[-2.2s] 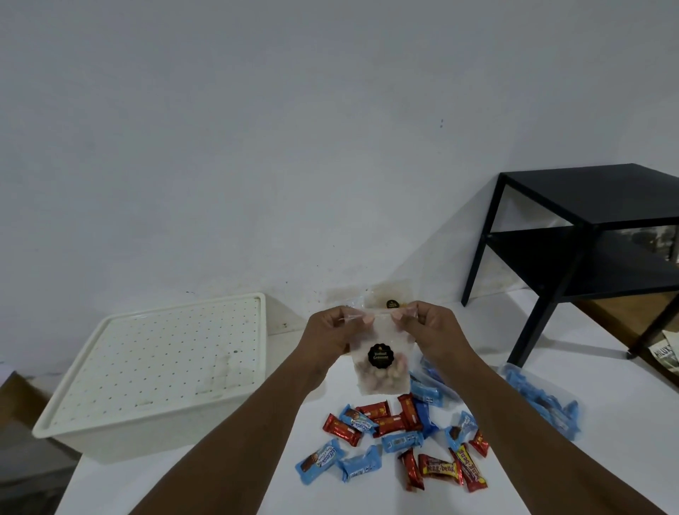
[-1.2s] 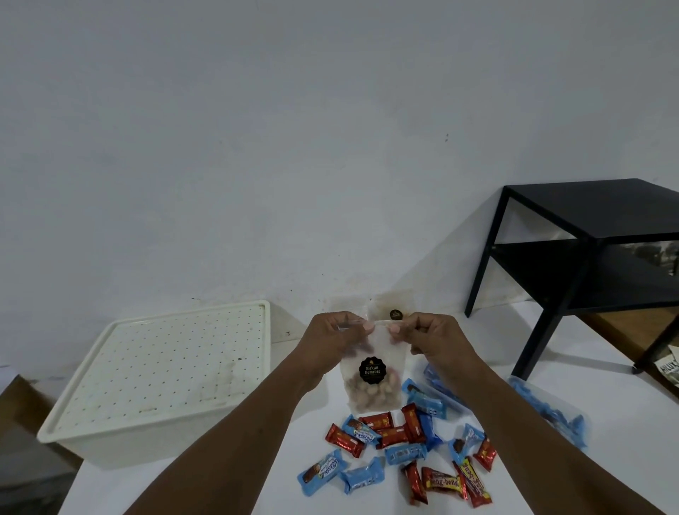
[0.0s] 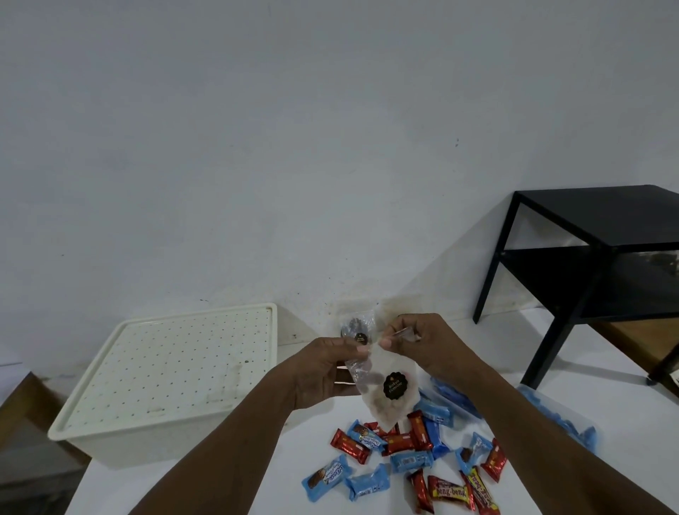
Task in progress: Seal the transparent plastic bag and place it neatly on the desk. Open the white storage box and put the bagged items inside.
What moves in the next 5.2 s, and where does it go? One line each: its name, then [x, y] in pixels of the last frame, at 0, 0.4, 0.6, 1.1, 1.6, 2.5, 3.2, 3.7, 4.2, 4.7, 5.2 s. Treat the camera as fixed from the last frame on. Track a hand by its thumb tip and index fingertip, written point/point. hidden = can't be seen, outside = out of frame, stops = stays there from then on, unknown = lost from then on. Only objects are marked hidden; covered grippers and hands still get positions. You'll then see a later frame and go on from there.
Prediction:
clear bag of pale pink snacks: [392, 387] [386, 377] [389, 375] [406, 368] [405, 337] [404, 343] stops
white perforated box lid: [177, 364] [177, 364] [177, 364] [177, 364] [177, 364] [177, 364] [177, 364] [203, 365] [201, 360] [204, 463] outside
left hand: [372, 353]/[372, 357] [384, 354]/[383, 357] [376, 350]/[383, 357] [387, 373]/[395, 379] [400, 332]/[396, 324] [322, 363]/[315, 348] [135, 432]/[125, 418] [115, 412]/[99, 392] [80, 425]/[61, 397] outside outside
right hand: [380, 342]/[384, 344] [393, 330]/[392, 356] [393, 336]/[390, 355] [412, 330]/[409, 343] [409, 305]/[408, 310] [328, 337]/[329, 341] [243, 378]/[251, 365] [232, 372]/[248, 355] [222, 377]/[238, 361] outside/[247, 496] outside

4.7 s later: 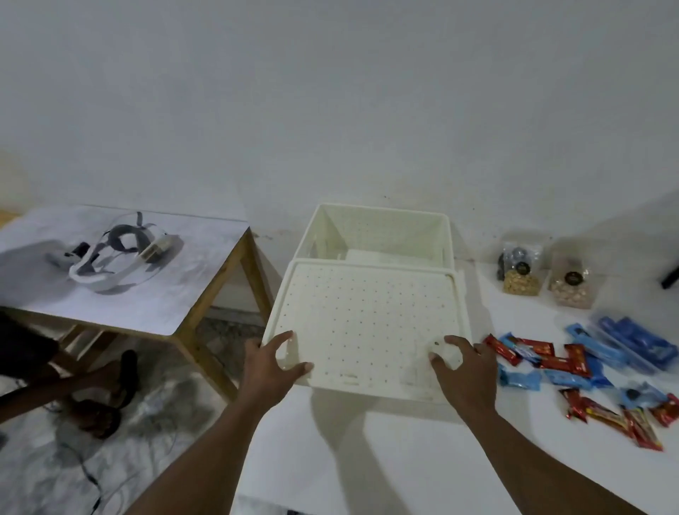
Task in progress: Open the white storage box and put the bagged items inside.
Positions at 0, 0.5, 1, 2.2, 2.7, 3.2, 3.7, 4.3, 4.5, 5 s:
clear bag of pale pink snacks: [572, 284] [572, 284] [572, 284] [569, 288] [557, 284] [454, 223] [408, 260] [417, 251] stops
clear bag of yellow nuts: [522, 276] [522, 276] [522, 276] [522, 280] [519, 279] [411, 223] [385, 262] [391, 255] [385, 250] [385, 250]
white perforated box lid: [368, 324] [365, 409] [381, 391] stops
left hand: [312, 363]/[290, 332] [312, 461]/[289, 428] [369, 402]/[356, 379] [527, 285]/[521, 274] [517, 280]/[527, 269] [404, 224]/[418, 209] [372, 257]/[384, 249] [399, 252]/[402, 242] [440, 226]/[442, 220] [533, 266]/[528, 255]
right hand: [432, 357]/[443, 342] [436, 458]/[445, 438] [456, 401]/[465, 391] [582, 284]/[581, 278] [578, 277]/[577, 273] [471, 214]/[469, 207] [420, 246]/[417, 243] [429, 224]/[428, 221] [485, 216]/[481, 215] [589, 270]/[588, 263]

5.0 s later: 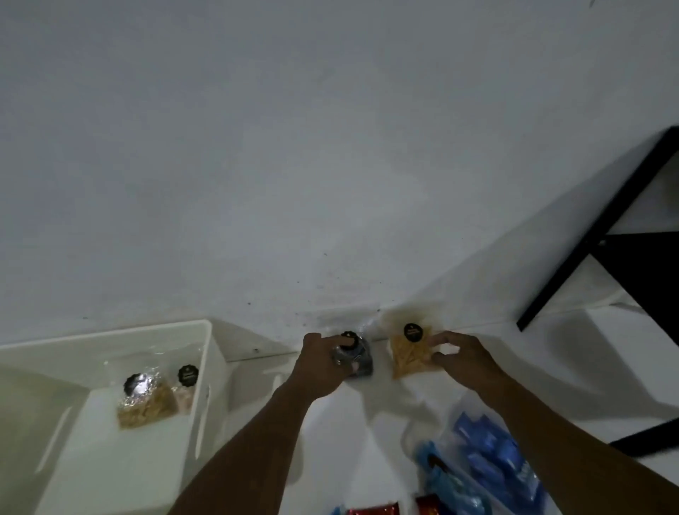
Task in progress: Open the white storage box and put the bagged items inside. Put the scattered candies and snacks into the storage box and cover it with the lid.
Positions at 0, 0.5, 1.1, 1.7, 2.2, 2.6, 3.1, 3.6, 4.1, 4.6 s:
clear bag of dark snacks: [354, 354] [358, 367] [162, 388] [126, 432] [133, 430] [132, 424] stops
clear bag of orange snacks: [415, 348] [409, 356] [234, 361] [169, 421] [163, 420] [174, 423] stops
clear tub of dark blue candies: [496, 460] [496, 460] [496, 460] [496, 460] [496, 460] [496, 460] [496, 460] [498, 456] [626, 511] outside
left hand: [357, 371]/[353, 346] [344, 366]/[359, 343] [121, 406]/[127, 367] [88, 441]/[96, 416] [86, 441]/[100, 410] [175, 433]/[181, 407] [465, 507]/[461, 493] [503, 498]/[484, 480] outside outside
right hand: [428, 362]/[424, 351] [416, 355]/[412, 345] [223, 368]/[219, 358] [169, 428]/[144, 423] [143, 398]/[155, 382] [242, 427]/[238, 421] [547, 474]/[541, 468] [535, 465]/[541, 459] [656, 500]/[652, 494] outside

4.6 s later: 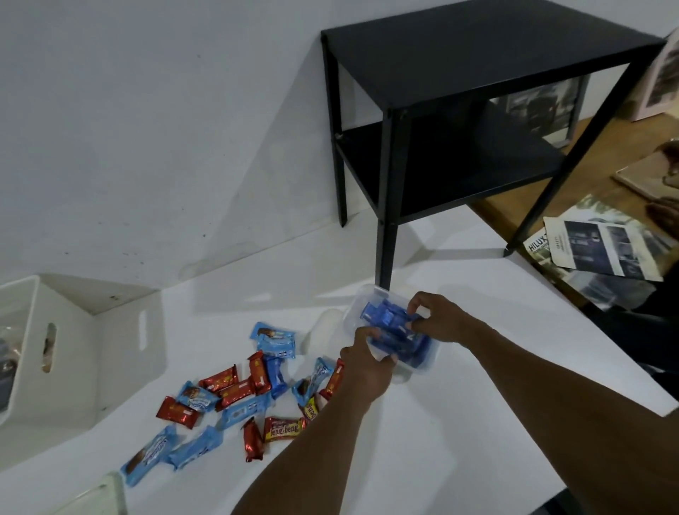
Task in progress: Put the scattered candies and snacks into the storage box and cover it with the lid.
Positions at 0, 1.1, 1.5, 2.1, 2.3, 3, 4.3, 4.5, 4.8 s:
clear tub of dark blue candies: [395, 329] [12, 306] outside outside outside outside stops
clear tub of light blue candies: [395, 359] [28, 353] outside outside outside outside stops
handful of blue and red candies: [188, 419] [188, 419] hidden hidden hidden [197, 420] outside outside [11, 417]
handful of red, blue and yellow candies: [255, 397] [255, 397] hidden hidden hidden [264, 394] [5, 310] outside outside
left hand: [397, 352]/[382, 333] outside outside outside outside [158, 438]/[156, 388] outside outside outside
right hand: [412, 326]/[413, 318] outside outside outside outside [213, 411]/[244, 364] outside outside outside

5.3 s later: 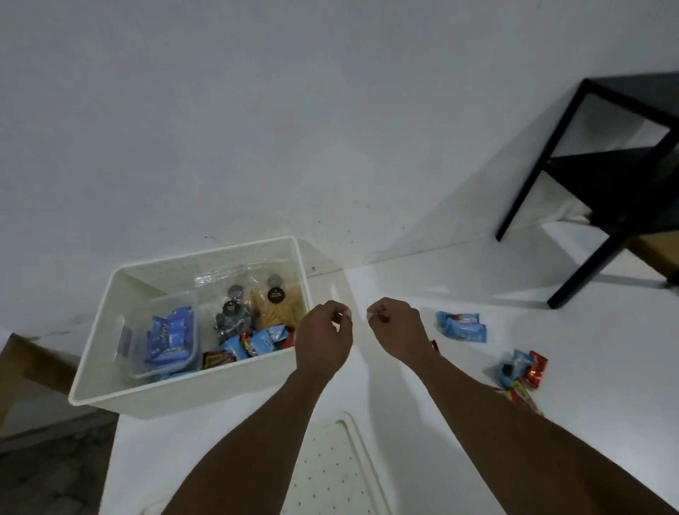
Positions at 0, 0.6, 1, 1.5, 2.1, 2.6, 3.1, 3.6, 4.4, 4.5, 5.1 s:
white perforated box lid: [313, 480] [313, 480] [313, 480] [313, 480] [313, 480] [313, 480] [313, 480] [313, 480] outside outside [211, 381]
small bunch of blue candy packets: [462, 327] [462, 327] [467, 330] [439, 343] [304, 247] [240, 344] [243, 340] [243, 340] hidden hidden hidden
small bunch of mostly red candies: [522, 376] [514, 369] [493, 346] [461, 362] [344, 257] [263, 344] [254, 348] hidden hidden hidden hidden
left hand: [345, 313]/[349, 315] [465, 354]/[450, 315] [466, 341]/[461, 325] [437, 355]/[430, 347] [295, 261]/[290, 246] [234, 311]/[232, 305] [211, 322]/[216, 320] [233, 511]/[220, 493] outside outside [81, 448]/[59, 437]
right hand: [373, 316]/[367, 318] [476, 381]/[488, 346] [494, 353]/[492, 345] [473, 358]/[477, 356] [330, 253]/[342, 256] [245, 315]/[243, 320] [269, 315]/[263, 318] [327, 483]/[322, 485] outside [376, 514]/[369, 491] [315, 364]/[313, 346]

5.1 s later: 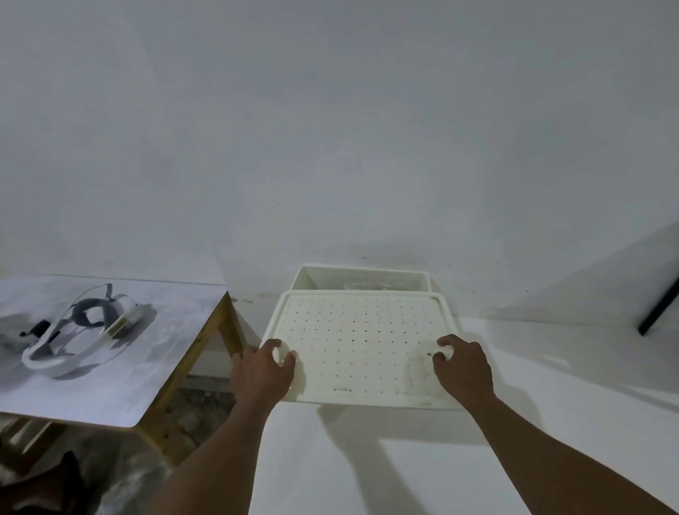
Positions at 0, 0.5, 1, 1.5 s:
white perforated box lid: [361, 345] [357, 304] [355, 301] [360, 302]
left hand: [293, 349]/[278, 342] [311, 312]/[299, 303] [329, 321]/[318, 303] [378, 362]/[369, 340]
right hand: [440, 355]/[439, 344] [414, 320]/[421, 307] [397, 327]/[408, 322] [415, 372]/[413, 350]

